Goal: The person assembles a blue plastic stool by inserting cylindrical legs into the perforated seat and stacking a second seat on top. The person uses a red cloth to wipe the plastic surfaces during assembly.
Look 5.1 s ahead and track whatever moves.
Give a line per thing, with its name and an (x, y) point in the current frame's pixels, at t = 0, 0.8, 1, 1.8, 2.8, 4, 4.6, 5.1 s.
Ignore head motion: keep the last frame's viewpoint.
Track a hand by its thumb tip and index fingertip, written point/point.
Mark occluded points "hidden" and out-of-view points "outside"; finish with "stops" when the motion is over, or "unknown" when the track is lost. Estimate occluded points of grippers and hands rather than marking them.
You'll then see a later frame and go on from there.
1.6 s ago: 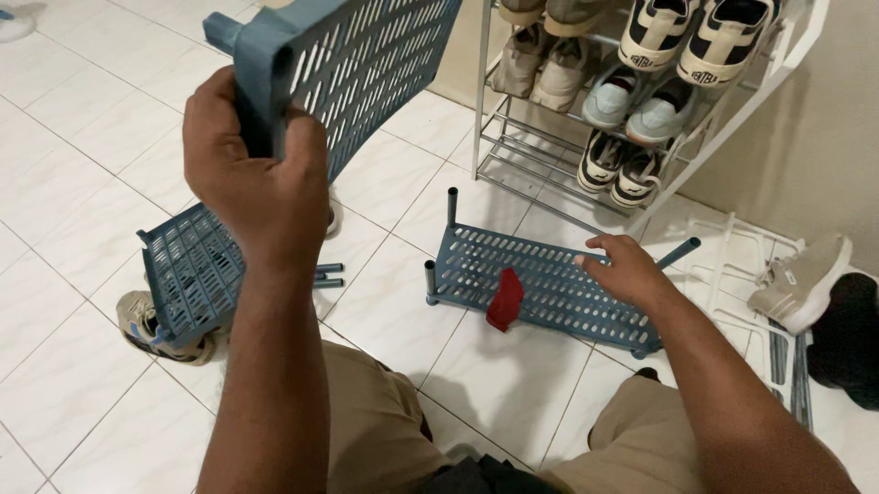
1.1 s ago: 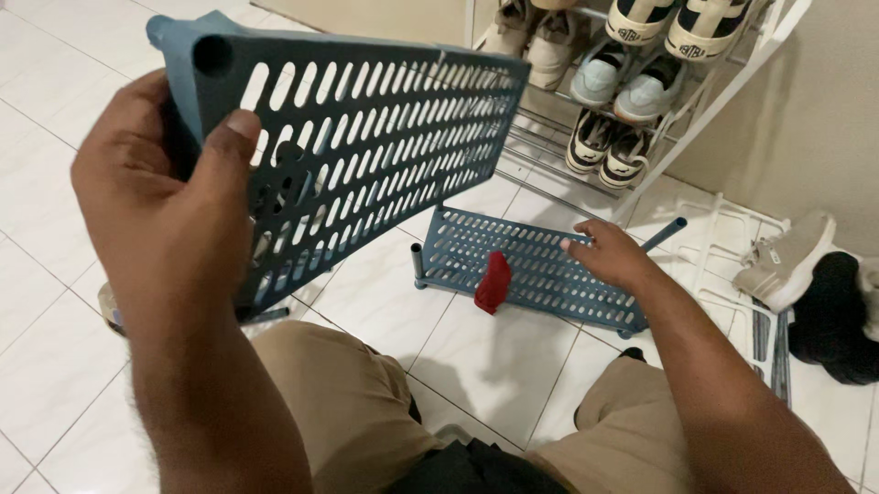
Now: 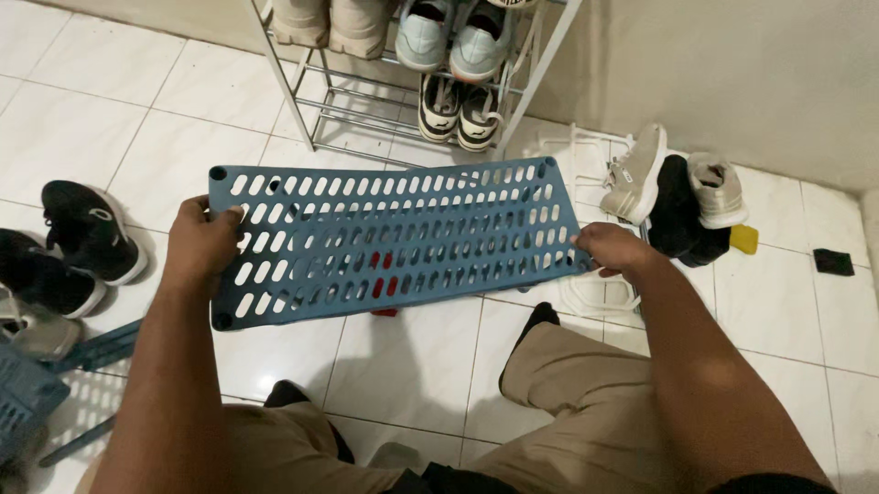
blue perforated plastic seat panel: (401, 239) (410, 229) (409, 228) (408, 228) (401, 219) (419, 221) (414, 213) (416, 212)
left hand: (238, 209)/(219, 203) (265, 213)/(248, 192) (263, 213)/(245, 193) (263, 216)/(243, 197) (256, 201)/(232, 181) (259, 227)/(251, 205) (251, 228)/(245, 195) (257, 228)/(246, 197)
right hand: (574, 239)/(574, 244) (573, 238)/(581, 242) (573, 237)/(579, 243) (573, 232)/(575, 232) (570, 238)/(568, 230) (536, 231)/(550, 197) (429, 285)/(425, 237) (414, 286)/(400, 240)

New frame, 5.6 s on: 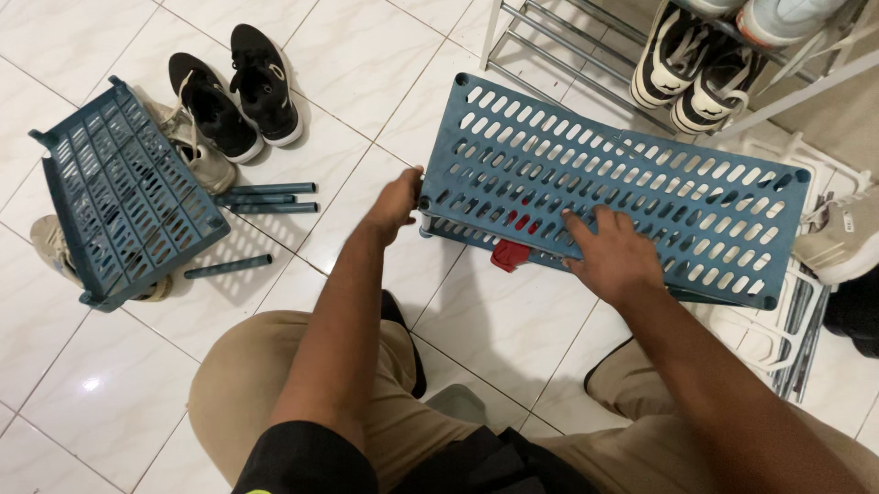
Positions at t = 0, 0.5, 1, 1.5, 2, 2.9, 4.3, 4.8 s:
blue perforated plastic seat panel: (610, 192) (609, 190) (608, 191) (610, 189) (607, 184) (595, 221) (605, 214) (604, 223)
blue perforated seat with legs: (560, 211) (564, 212) (564, 211) (563, 212) (560, 210) (566, 234) (560, 231) (557, 240)
red cloth: (514, 242) (514, 242) (514, 242) (514, 242) (514, 242) (514, 242) (525, 266) (483, 312)
left hand: (417, 168)/(432, 185) (423, 174)/(443, 200) (426, 173)/(445, 201) (440, 174)/(446, 206) (437, 175)/(445, 201) (427, 171)/(418, 213) (440, 151)/(430, 154) (434, 135)/(453, 150)
right hand: (567, 267)/(569, 215) (567, 266)/(570, 214) (570, 270)/(574, 216) (569, 268)/(572, 217) (573, 267)/(571, 209) (555, 273)/(584, 231) (516, 307)/(517, 287) (508, 368)/(496, 330)

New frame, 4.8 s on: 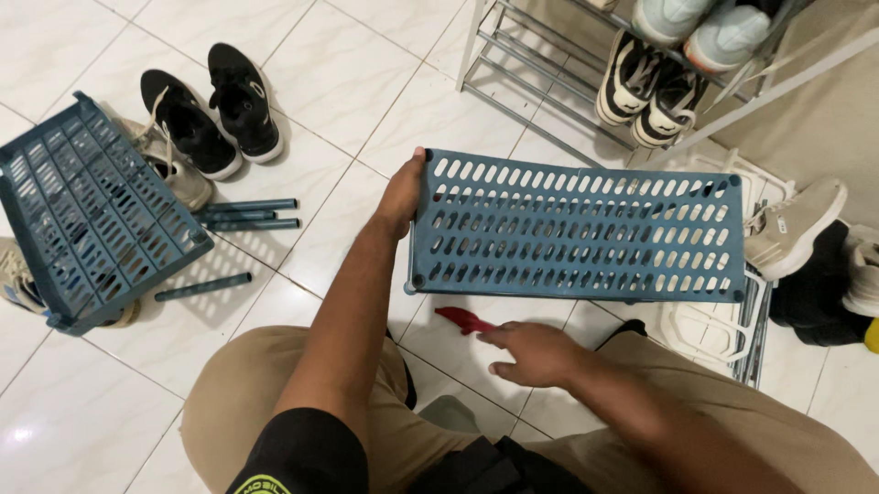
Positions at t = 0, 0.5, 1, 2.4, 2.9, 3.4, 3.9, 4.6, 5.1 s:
blue perforated plastic seat panel: (577, 231) (616, 271) (639, 326) (569, 277) (550, 269) (538, 281) (541, 252) (528, 255) (520, 245)
blue perforated seat with legs: (536, 247) (580, 249) (607, 239) (555, 201) (546, 210) (539, 242) (540, 259) (532, 267) (524, 256)
red cloth: (466, 321) (482, 339) stops
left hand: (416, 151)/(433, 165) (458, 167)/(464, 168) (497, 246)/(498, 215) (429, 198)/(422, 176) (393, 175)/(388, 162) (399, 166)/(394, 173) (397, 178)/(385, 168) (534, 328)/(565, 273) (520, 322)/(552, 273)
right hand: (497, 372)/(482, 336) (559, 249)/(570, 201) (565, 288)/(555, 230) (733, 221)/(726, 209) (752, 230)/(716, 245) (729, 237)/(702, 248) (716, 236)/(691, 249) (712, 233)/(667, 246) (706, 231)/(662, 243)

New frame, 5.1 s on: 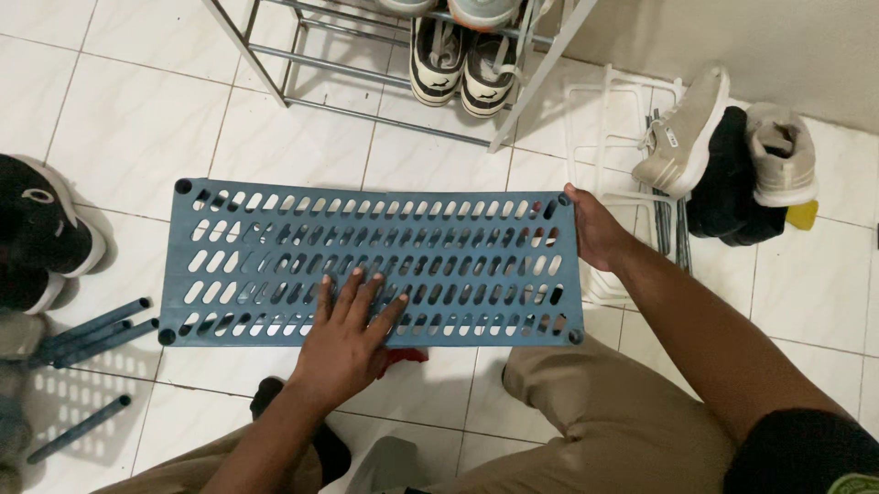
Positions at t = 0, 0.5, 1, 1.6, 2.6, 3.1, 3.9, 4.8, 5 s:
blue perforated plastic seat panel: (374, 266) (365, 268) (369, 267) (357, 254) (202, 229) (151, 257) (157, 261) (132, 273) (127, 274)
blue perforated seat with legs: (389, 272) (387, 272) (385, 270) (363, 276) (309, 278) (270, 295) (292, 297) (272, 305) (266, 304)
left hand: (390, 352)/(404, 294) (387, 349)/(394, 299) (390, 350)/(399, 314) (314, 310)/(335, 321) (381, 337)/(290, 247) (368, 294)/(312, 165) (359, 318)/(316, 183) (347, 316)/(315, 191) (347, 312)/(309, 193)
right hand: (566, 185)/(535, 206) (565, 182)/(529, 208) (564, 183)/(532, 209) (541, 183)/(509, 202) (429, 156)/(409, 176) (391, 251)/(378, 208) (397, 245)/(401, 205) (380, 255)/(374, 215) (373, 256)/(370, 218)

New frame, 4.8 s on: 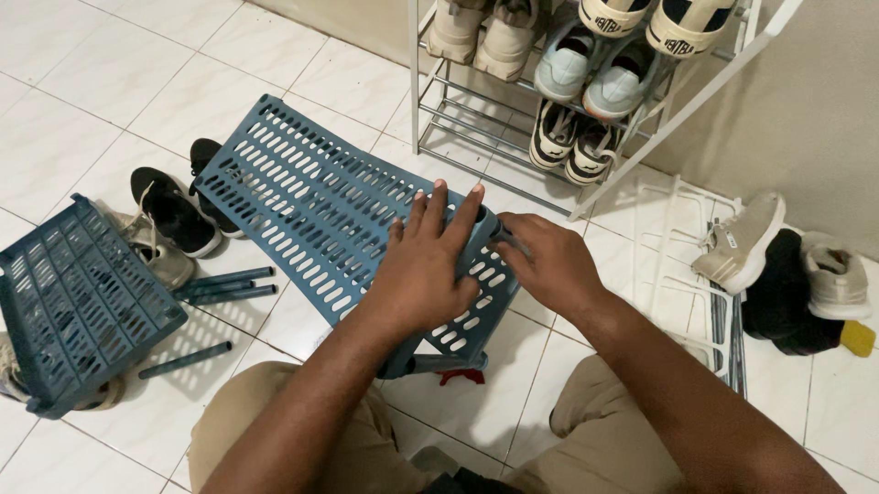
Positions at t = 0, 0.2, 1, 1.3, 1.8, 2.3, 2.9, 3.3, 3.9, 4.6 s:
blue perforated plastic seat panel: (341, 217) (337, 217) (357, 196) (392, 178) (374, 165) (364, 164) (365, 164) (365, 161) stops
blue perforated seat with legs: (415, 263) (411, 262) (430, 273) (447, 266) (424, 263) (408, 270) stops
left hand: (466, 283)/(476, 186) (466, 281)/(471, 187) (480, 261)/(450, 207) (364, 213)/(369, 237) (361, 265)/(426, 269) (363, 244)/(405, 281) (370, 248)/(388, 283) (364, 249)/(381, 282) (360, 239)/(381, 282) (351, 239)/(371, 278)
right hand: (497, 246)/(498, 219) (492, 246)/(495, 219) (510, 185)/(498, 215) (535, 163)/(528, 190) (534, 139)/(519, 177) (532, 147)/(514, 183) (537, 151)/(506, 203) (520, 163)/(510, 211) (505, 169)/(503, 216) (514, 168)/(503, 219)

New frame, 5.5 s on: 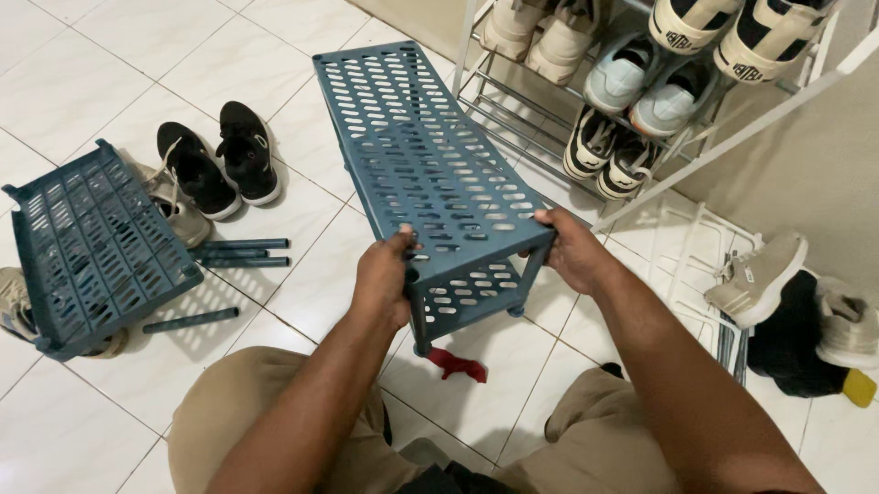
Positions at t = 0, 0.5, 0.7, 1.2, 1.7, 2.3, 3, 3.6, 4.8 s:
blue perforated plastic seat panel: (419, 154) (420, 162) (425, 167) (424, 177) (426, 175) (422, 168) (427, 170) (429, 167) (565, 228)
blue perforated seat with legs: (442, 247) (422, 198) (423, 201) (423, 205) (424, 200) (421, 201) (414, 199) (416, 198) (532, 265)
left hand: (406, 228)/(415, 238) (407, 251)/(397, 257) (416, 245)/(377, 234) (420, 244)/(375, 227) (420, 244)/(376, 226) (422, 243)/(377, 225) (365, 226)/(401, 230) (356, 217)/(380, 229) (418, 247)/(409, 214)
right hand: (539, 212)/(524, 226) (499, 234)/(498, 253) (505, 212)/(522, 211) (487, 208)/(519, 181) (491, 215)/(519, 191) (502, 196)/(541, 162) (418, 234)/(445, 195) (392, 286)/(406, 237) (629, 314)/(647, 312)

